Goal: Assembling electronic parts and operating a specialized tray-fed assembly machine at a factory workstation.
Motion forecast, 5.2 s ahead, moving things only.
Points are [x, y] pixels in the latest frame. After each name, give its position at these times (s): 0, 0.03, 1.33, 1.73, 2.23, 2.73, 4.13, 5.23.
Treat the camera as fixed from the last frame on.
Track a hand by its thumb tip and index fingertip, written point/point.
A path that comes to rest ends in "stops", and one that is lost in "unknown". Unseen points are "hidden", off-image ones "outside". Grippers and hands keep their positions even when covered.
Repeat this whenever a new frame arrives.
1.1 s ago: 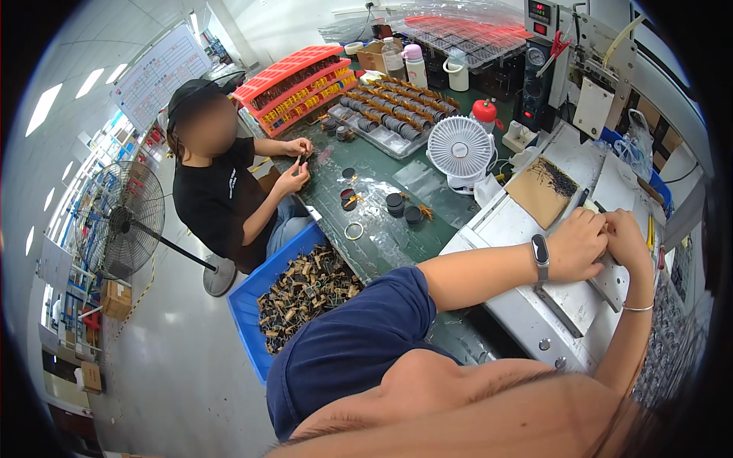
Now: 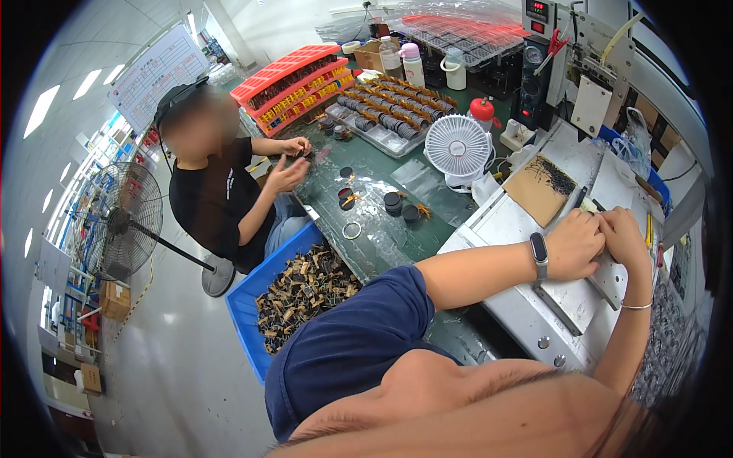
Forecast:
cardboard sheet with small black parts: [539, 190] [539, 190] [539, 190] [539, 190] [539, 190] [539, 190] [561, 164] [567, 158]
left hand: [591, 265]/[592, 249] [591, 265]/[592, 250] [593, 263]/[592, 248] [595, 262]/[593, 247] [595, 261]/[592, 250] [590, 266]/[604, 221] [560, 181]/[543, 154] [565, 170]/[553, 165]
right hand: [600, 220]/[599, 222] [600, 220]/[600, 223] [600, 223]/[600, 221] [601, 223]/[600, 223] [599, 228]/[600, 223] [551, 330]/[569, 289] [510, 349]/[543, 339] [551, 388]/[584, 384]

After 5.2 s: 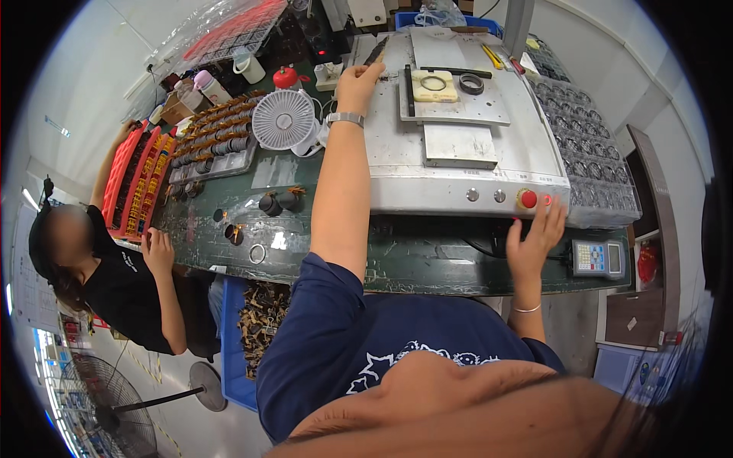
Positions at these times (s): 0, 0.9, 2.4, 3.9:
cardboard sheet with small black parts: [374, 56] [378, 85] [376, 83] [368, 85]
thick black ring: [471, 84] [471, 84] [464, 65] [465, 63]
left hand: [381, 67]/[370, 71] [392, 99]/[353, 79] [397, 101]/[356, 83] [400, 101]/[359, 86]
right hand: [517, 223]/[539, 196] [495, 112]/[502, 89] [460, 68]/[467, 59] [458, 66]/[470, 55]

